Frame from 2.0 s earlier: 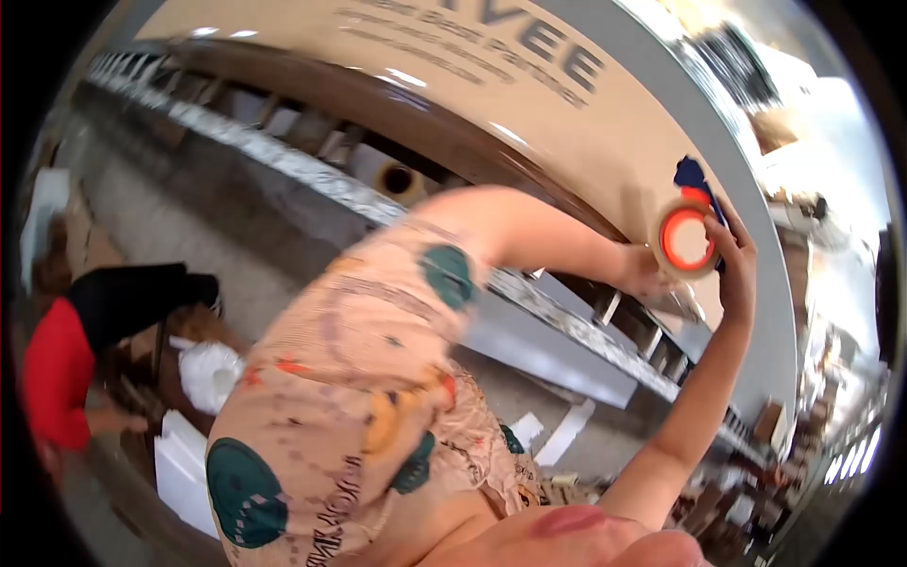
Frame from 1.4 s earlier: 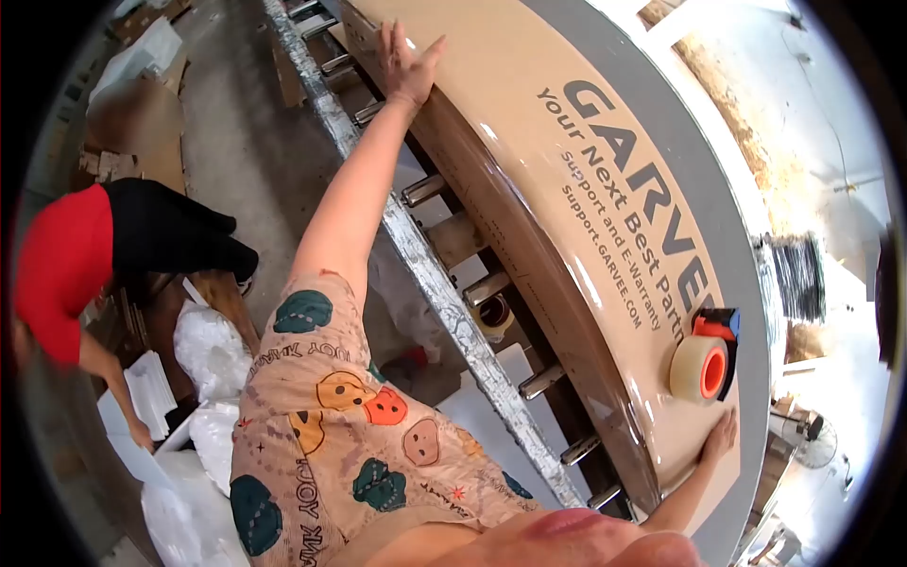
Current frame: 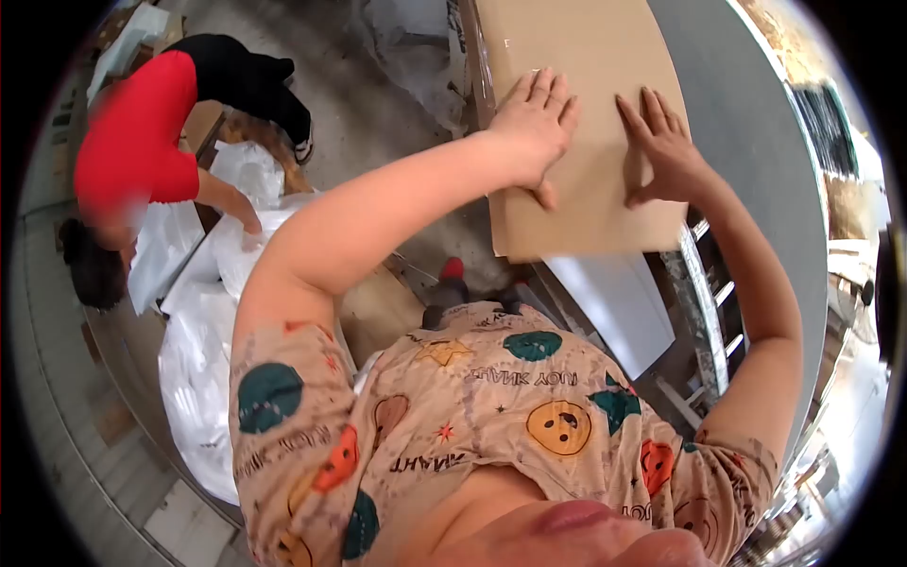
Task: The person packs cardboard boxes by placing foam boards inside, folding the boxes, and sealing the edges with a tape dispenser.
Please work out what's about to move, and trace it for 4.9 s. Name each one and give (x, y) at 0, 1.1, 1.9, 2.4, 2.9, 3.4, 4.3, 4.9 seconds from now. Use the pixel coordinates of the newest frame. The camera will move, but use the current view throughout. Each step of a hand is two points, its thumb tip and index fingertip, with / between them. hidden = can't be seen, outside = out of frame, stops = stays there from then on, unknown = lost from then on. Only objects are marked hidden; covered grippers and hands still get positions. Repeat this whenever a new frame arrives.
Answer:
long GARVEE cardboard box: (574, 92) (557, 30) outside outside outside outside outside outside
orange and blue tape dispenser: hidden hidden outside (656, 62) (574, 156) (669, 130) (686, 13) outside
left hand: (549, 181)/(572, 101) (554, 141)/(544, 67) (558, 106)/(556, 40) (548, 83)/(546, 28) (527, 71)/(526, 8) (455, 30)/outside (492, 50)/outside (559, 13)/outside
right hand: (638, 190)/(627, 98) (623, 116)/(596, 126) outside (673, 32)/(651, 38) (550, 171)/(581, 129) (693, 104)/(673, 102) outside (603, 172)/(586, 162)

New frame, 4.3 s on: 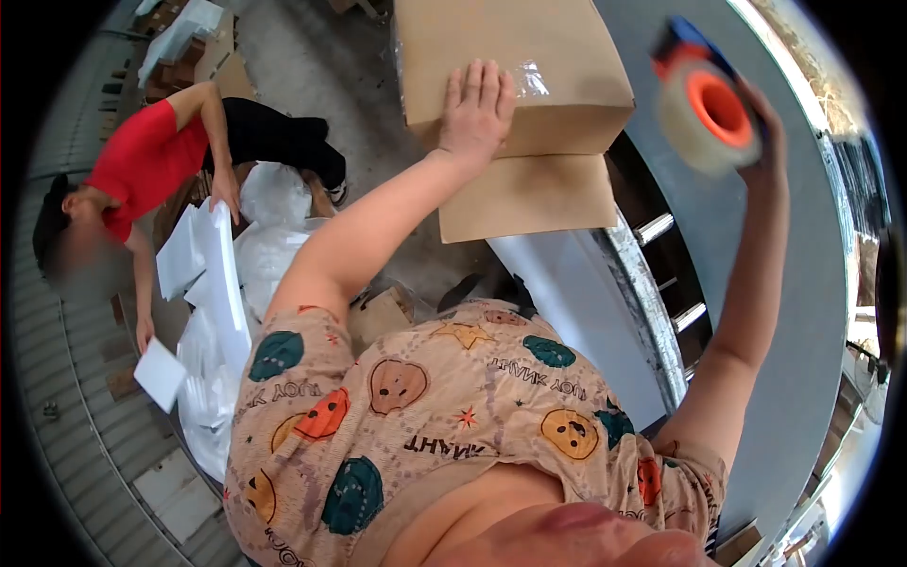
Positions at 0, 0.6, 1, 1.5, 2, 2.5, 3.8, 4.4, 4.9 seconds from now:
long GARVEE cardboard box: (510, 64) (573, 74) (543, 32) (509, 5) (548, 14) (565, 25) (495, 39) outside outside
orange and blue tape dispenser: (706, 102) (577, 22) (577, 22) outside (592, 1) (562, 148) (633, 75) (463, 27) (505, 57)
left hand: (499, 139)/(505, 77) (570, 100)/(576, 76) (566, 97)/(554, 56) (552, 86)/(541, 35) (533, 80)/(525, 29) (525, 66)/(524, 26) outside outside outside
right hand: (746, 86)/(720, 71) (593, 269)/(581, 255) (561, 123)/(568, 128) outside outside (541, 149)/(570, 120) (670, 64)/(650, 61) (481, 1)/(500, 6) (524, 27)/(530, 41)

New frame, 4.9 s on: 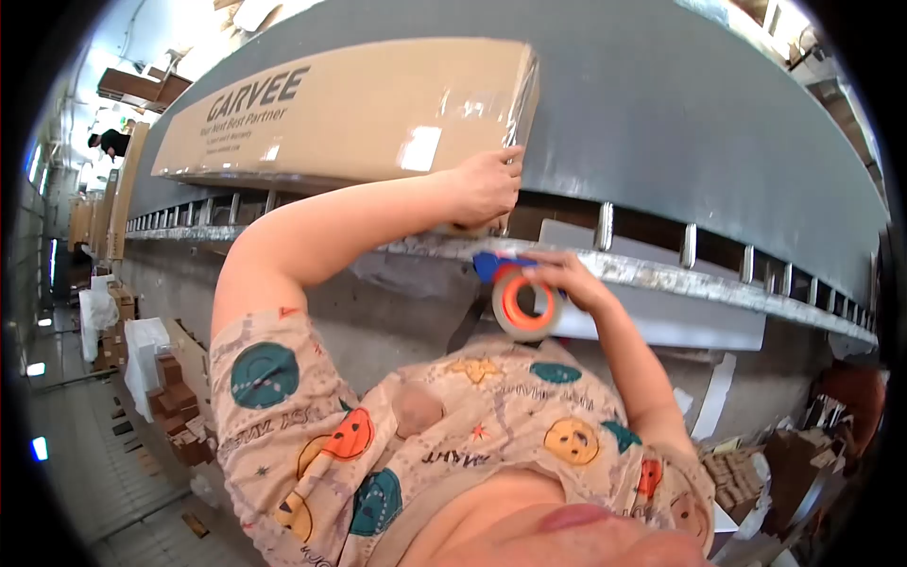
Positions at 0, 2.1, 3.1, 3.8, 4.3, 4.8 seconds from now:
long GARVEE cardboard box: (340, 116) (359, 143) (319, 113) (319, 113) (348, 110) (381, 149)
orange and blue tape dispenser: (522, 295) (400, 248) (327, 249) (204, 209) (269, 114) (265, 137)
left hand: (480, 225)/(502, 190) (431, 61)/(414, 63) (366, 227)/(369, 222) (218, 181)/(224, 182) (215, 138)/(215, 139) (187, 127)/(195, 125)
right hand: (529, 276)/(524, 261) (410, 236)/(421, 220) (334, 238)/(344, 225) (211, 198)/(224, 183) (281, 101)/(295, 99) (289, 198)/(293, 187)

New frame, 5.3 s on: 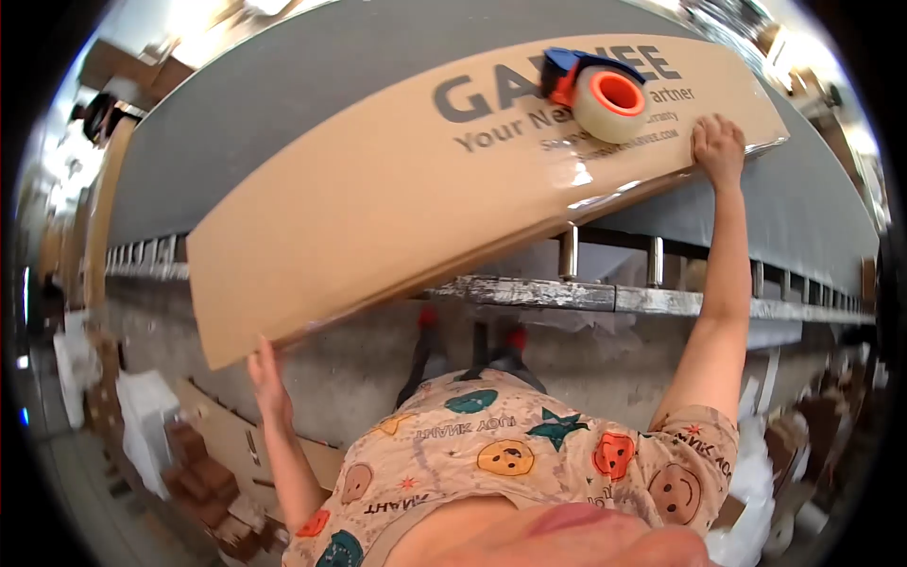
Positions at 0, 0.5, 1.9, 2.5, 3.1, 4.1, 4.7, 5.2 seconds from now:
long GARVEE cardboard box: (475, 177) (429, 197) (403, 333) (395, 314) (368, 312) (334, 322) (301, 318) (307, 317)
orange and blue tape dispenser: (602, 96) (602, 96) hidden hidden hidden (534, 377) (410, 351) (372, 408)
left hand: (259, 346)/(264, 340) (227, 255)/(243, 234) (326, 417)/(312, 419) (306, 421)/(295, 406) (289, 411)/(282, 402) (270, 411)/(264, 399) (253, 407)/(240, 388) (258, 403)/(262, 396)
right hand: (699, 126)/(700, 108) (417, 186)/(434, 144) (340, 482)/(348, 476) (330, 447)/(340, 443) (295, 406)/(295, 395) (355, 444)/(391, 430) (210, 404)/(238, 397) (271, 423)/(294, 421)

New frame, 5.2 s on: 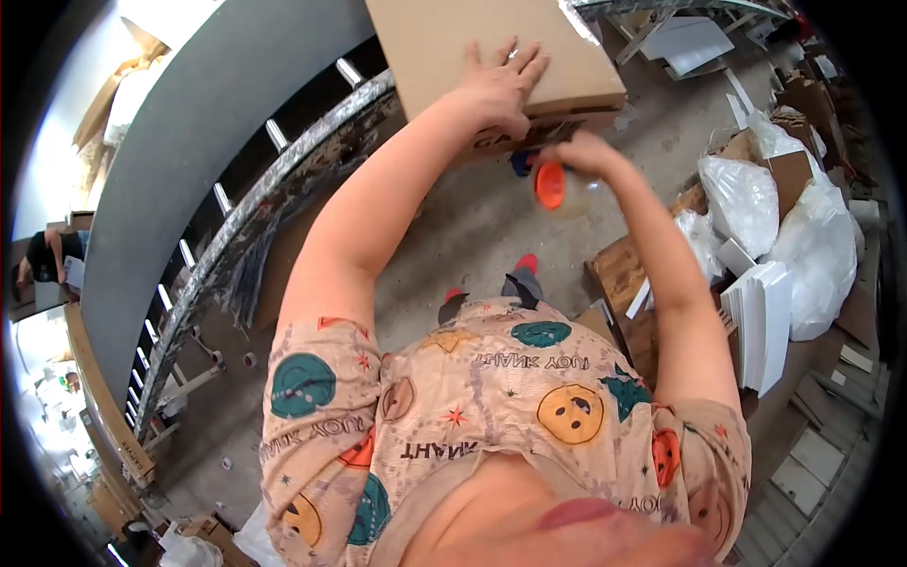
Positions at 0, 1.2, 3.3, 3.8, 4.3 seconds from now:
long GARVEE cardboard box: (482, 50) (523, 11) hidden (266, 10) (266, 10)
orange and blue tape dispenser: (553, 181) (652, 122) hidden (410, 190) (587, 312)
left hand: (517, 132)/(544, 63) (575, 73)/(569, 40) unknown
right hand: (541, 160)/(549, 160) (684, 128)/(664, 118) unknown

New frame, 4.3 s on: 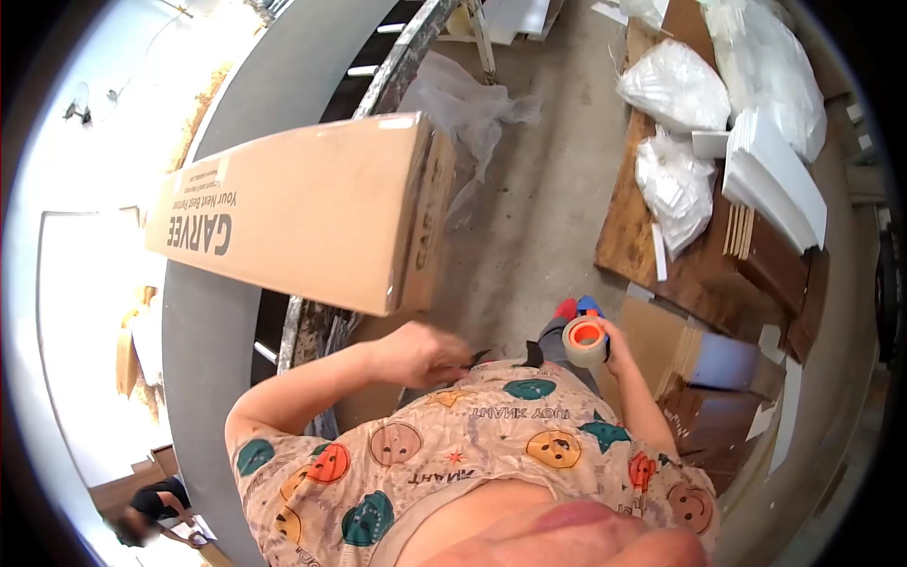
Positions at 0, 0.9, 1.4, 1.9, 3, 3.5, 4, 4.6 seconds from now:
orange and blue tape dispenser: (587, 336) (655, 135) (640, 47) (622, 23) outside outside outside outside
long white foam board: (513, 17) (513, 17) (513, 17) (520, 14) outside outside outside outside
left hand: (443, 360)/(453, 346) (510, 32)/(500, 37) (556, 24)/(550, 34) (524, 38)/(525, 49) outside outside outside outside
right hand: (598, 320)/(588, 321) (664, 132)/(653, 133) (645, 46)/(634, 49) (623, 22)/(616, 26) outside outside outside outside

